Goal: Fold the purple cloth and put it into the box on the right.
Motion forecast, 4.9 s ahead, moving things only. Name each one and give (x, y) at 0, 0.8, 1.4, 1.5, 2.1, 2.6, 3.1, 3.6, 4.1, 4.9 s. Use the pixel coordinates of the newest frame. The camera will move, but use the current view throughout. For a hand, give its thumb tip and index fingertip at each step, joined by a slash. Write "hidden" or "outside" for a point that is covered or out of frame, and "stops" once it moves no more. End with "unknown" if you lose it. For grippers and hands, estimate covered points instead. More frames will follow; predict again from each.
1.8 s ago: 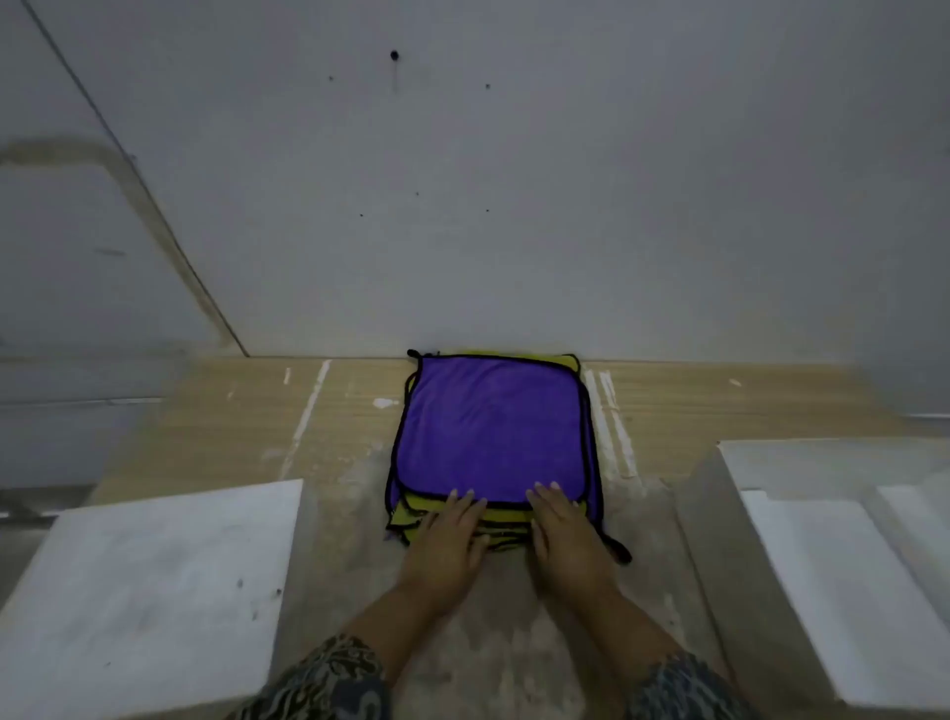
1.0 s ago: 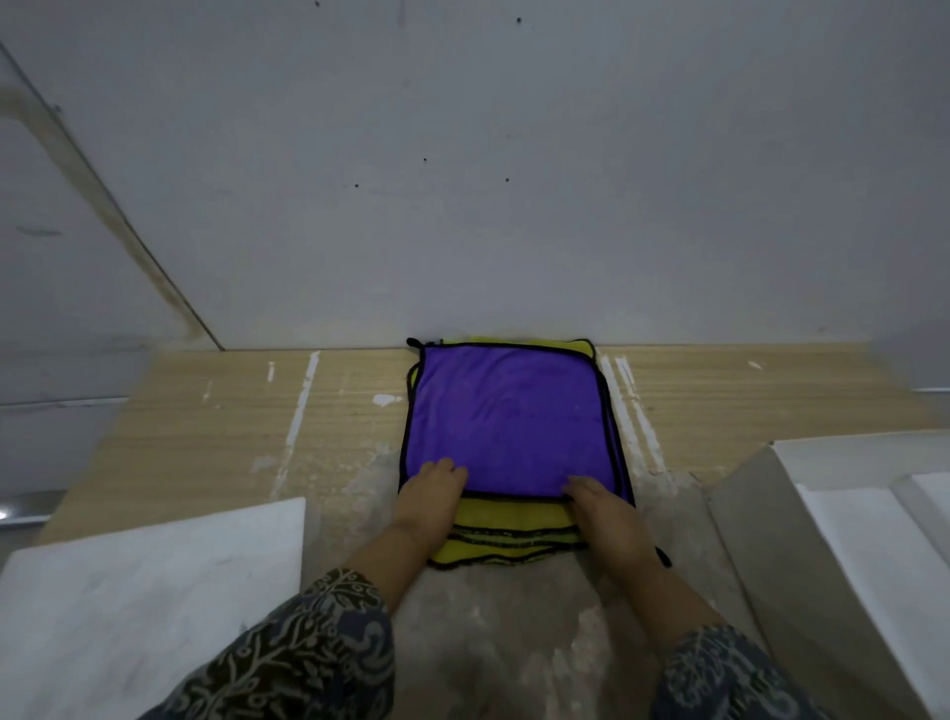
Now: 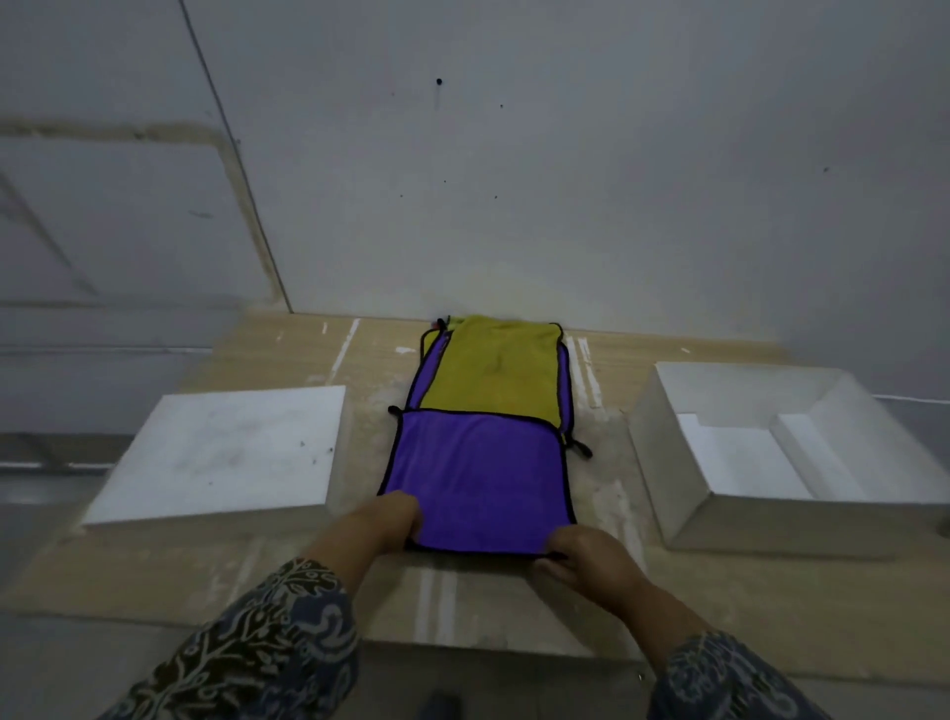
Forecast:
purple and grey cloth: (478, 482) (474, 494) (463, 474) (458, 469) (467, 479) (496, 482) (531, 482) (520, 484) (546, 484) (564, 479)
left hand: (399, 538)/(405, 533) (386, 451)/(403, 453) (420, 448)/(424, 422) (425, 459)/(415, 428) (383, 481)/(376, 469) (499, 468)/(498, 448) (531, 504)/(529, 464) (498, 490)/(483, 464) (544, 472)/(545, 463) (567, 495)/(543, 458)
right hand: (537, 556)/(543, 556) (559, 470)/(558, 468) (489, 463)/(500, 456) (473, 480)/(489, 453) (490, 500)/(513, 464) (498, 428)/(478, 450) (559, 473)/(553, 479) (541, 496)/(550, 470) (549, 451)/(537, 457) (578, 473)/(575, 444)

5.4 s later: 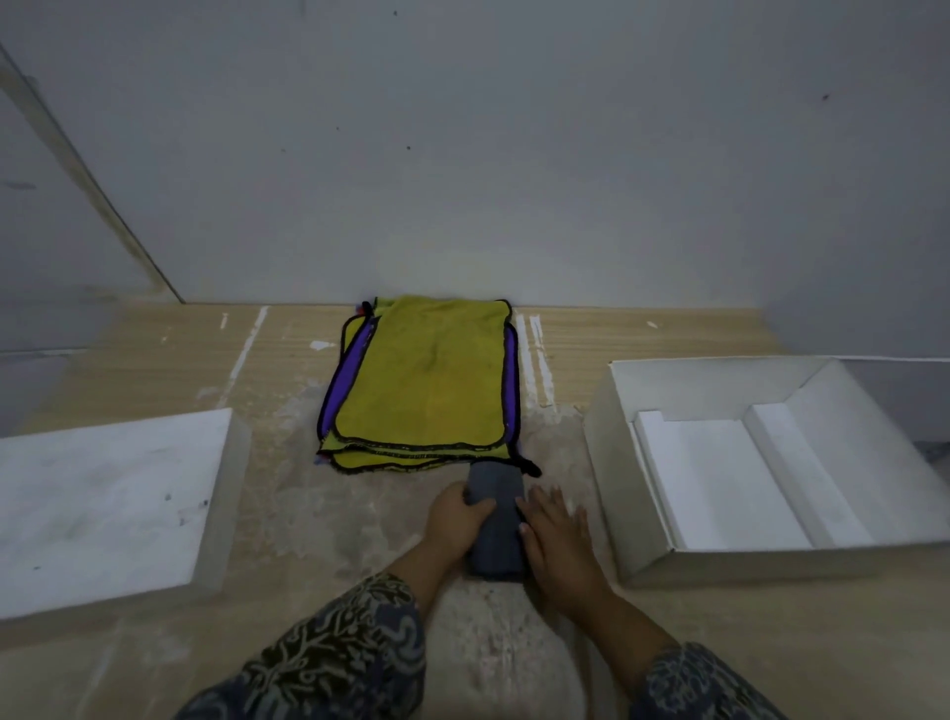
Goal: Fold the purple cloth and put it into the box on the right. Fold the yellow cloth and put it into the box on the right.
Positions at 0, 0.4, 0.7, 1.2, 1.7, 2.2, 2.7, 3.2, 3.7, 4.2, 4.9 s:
purple and grey cloth: (497, 523) (469, 457) (576, 405) (758, 413) (726, 445) (717, 436) stops
left hand: (492, 497)/(486, 498) (483, 431)/(495, 425) (581, 413)/(575, 406) (721, 413)/(711, 403) (686, 425)/(681, 414) (727, 475)/(698, 437) (747, 417)/(729, 377) (483, 387)/(483, 378) (381, 441)/(393, 425) (401, 430)/(396, 416) (351, 413)/(363, 405)
right hand: (514, 514)/(518, 486) (487, 430)/(492, 403) (600, 373)/(591, 365) (796, 404)/(798, 400) (767, 419)/(756, 411) (730, 459)/(717, 427) (755, 401)/(731, 393) (504, 383)/(490, 378) (442, 444)/(443, 439) (447, 417)/(451, 429) (484, 421)/(480, 418)

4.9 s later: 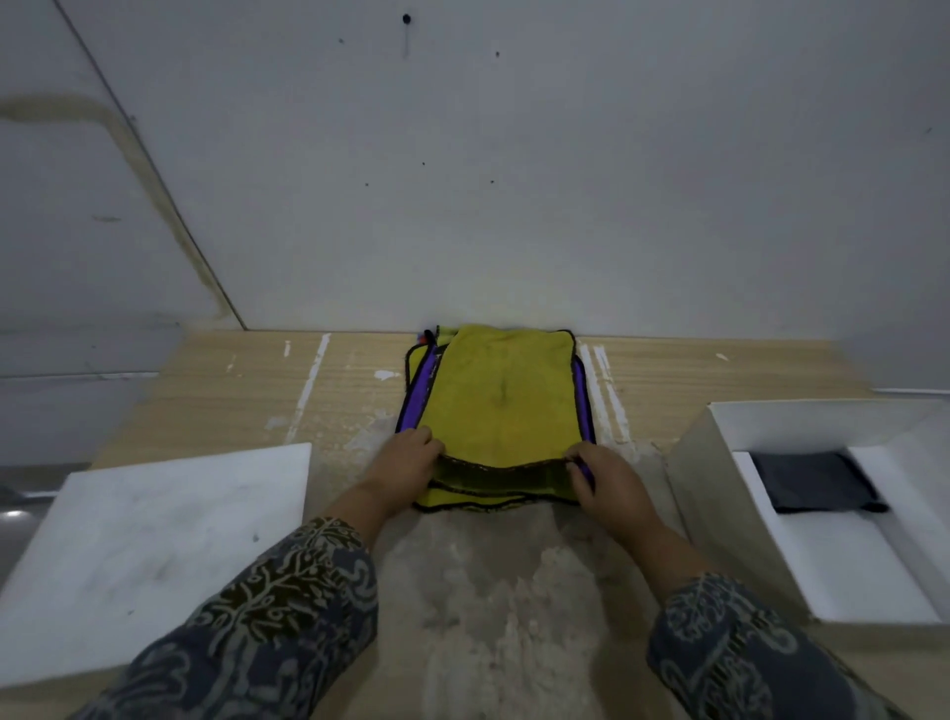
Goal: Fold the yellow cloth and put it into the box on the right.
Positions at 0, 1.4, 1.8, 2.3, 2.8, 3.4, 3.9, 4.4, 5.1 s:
yellow and grey cloth: (502, 398) (505, 588) (502, 546) (503, 535) (501, 532) (503, 598) (501, 554) (489, 557) (528, 549)
left hand: (432, 453)/(440, 443) (402, 624)/(402, 622) (416, 493)/(413, 487) (433, 471)/(428, 450) (426, 612)/(445, 587) (400, 638)/(412, 633) (406, 520)/(399, 527) (427, 550)/(398, 538) (491, 512)/(506, 516)
right hand: (573, 464)/(567, 460) (617, 636)/(603, 632) (596, 501)/(589, 498) (573, 480)/(575, 473) (573, 603)/(566, 592) (600, 653)/(594, 655) (605, 532)/(603, 522) (486, 595)/(493, 532) (540, 528)/(532, 523)

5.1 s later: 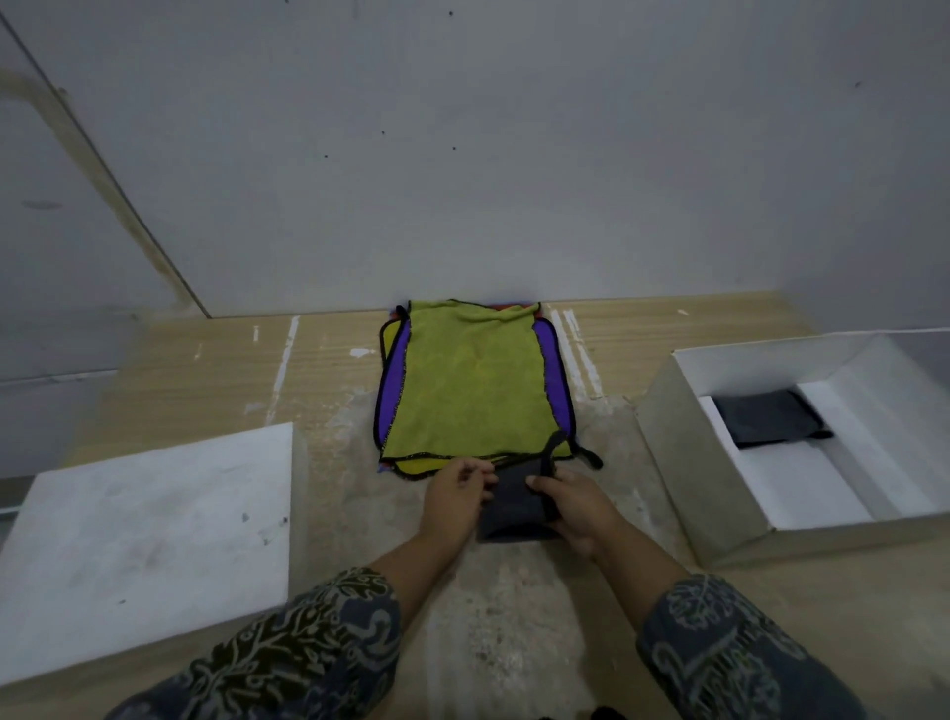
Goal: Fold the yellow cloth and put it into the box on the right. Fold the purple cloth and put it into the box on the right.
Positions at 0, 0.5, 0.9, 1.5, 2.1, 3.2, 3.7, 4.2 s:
yellow and grey cloth: (515, 500) (554, 503) (559, 505) (563, 499) (717, 365) (799, 464) stops
left hand: (478, 470)/(492, 471) (553, 516)/(550, 467) (565, 517)/(545, 465) (556, 492)/(543, 480) (678, 349)/(684, 339) (758, 440)/(746, 429) (756, 426)/(749, 414) (693, 363)/(689, 356)
right hand: (525, 481)/(517, 477) (592, 477)/(597, 446) (584, 511)/(578, 498) (572, 494)/(573, 447) (746, 377)/(729, 364) (824, 428)/(804, 424) (820, 416)/(811, 408) (709, 365)/(709, 370)

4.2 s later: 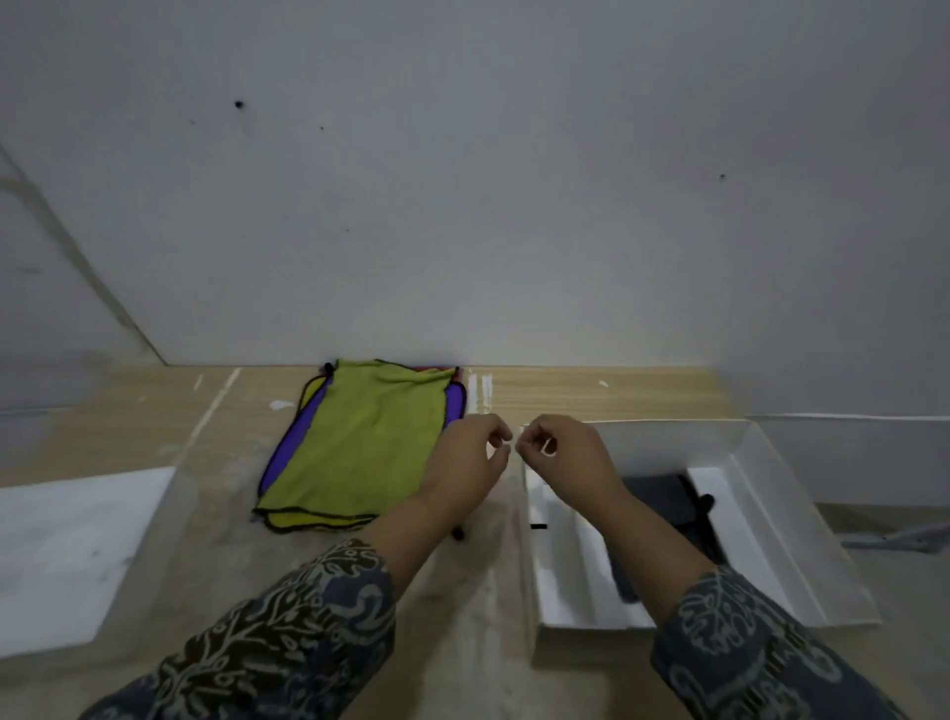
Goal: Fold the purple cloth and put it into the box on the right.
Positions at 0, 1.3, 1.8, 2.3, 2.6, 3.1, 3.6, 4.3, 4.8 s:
yellow-green and charcoal cloth: (365, 442) (363, 430) (353, 425) (316, 494) (293, 581) (291, 640) (316, 593) (326, 574) (325, 570)
left hand: (505, 439)/(508, 432) (317, 483)/(328, 480) (285, 468)/(295, 468) (236, 558)/(230, 566) (199, 682)/(193, 682) (197, 704)/outside (218, 550)/(225, 546) (278, 547)/(285, 530) (247, 613)/(271, 600)
right hand: (520, 442)/(521, 447) (396, 494)/(396, 493) (393, 483)/(389, 483) (342, 587)/(361, 585) (336, 710)/(345, 705) outside (404, 553)/(393, 541) (363, 555)/(368, 552) (369, 627)/(370, 611)

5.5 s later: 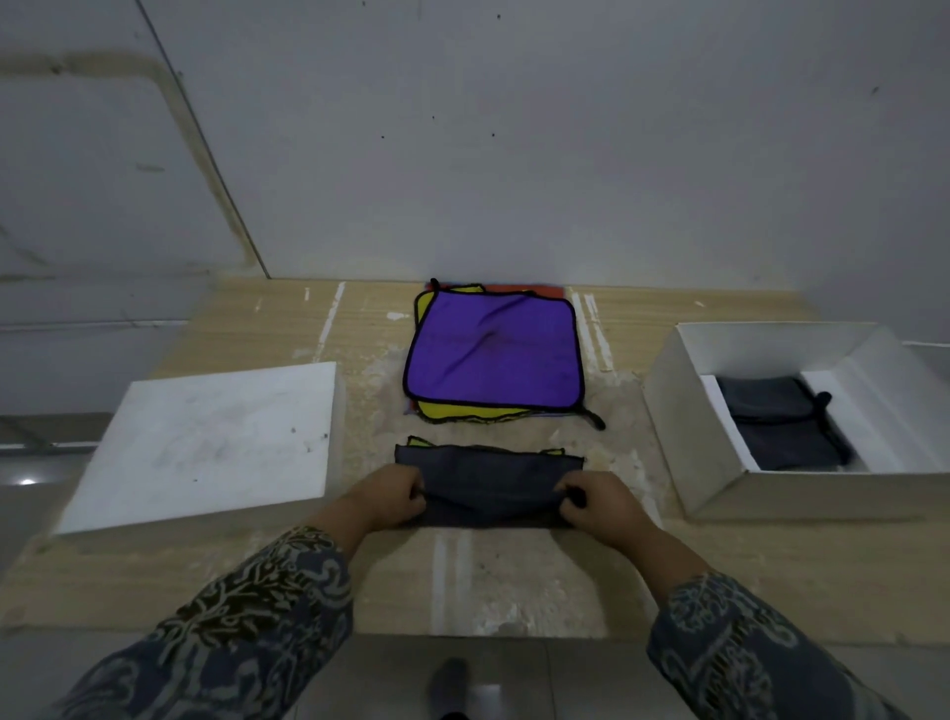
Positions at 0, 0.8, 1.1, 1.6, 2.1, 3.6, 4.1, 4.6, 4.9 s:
yellow-green and charcoal cloth: (490, 484) (484, 470) (481, 467) (515, 461) (544, 470) (539, 436) (645, 357) (823, 411) (819, 454)
left hand: (421, 496)/(416, 497) (428, 454)/(416, 436) (428, 459)/(413, 451) (498, 411)/(503, 439) (539, 461)/(538, 429) (541, 414)/(538, 418) (659, 325)/(661, 329) (817, 381)/(799, 357) (809, 453)/(797, 436)
right hand: (564, 502)/(556, 494) (461, 482)/(476, 440) (464, 482)/(477, 441) (497, 438)/(492, 444) (560, 449)/(562, 451) (574, 418)/(576, 426) (670, 361)/(660, 354) (858, 392)/(846, 387) (859, 448)/(857, 452)

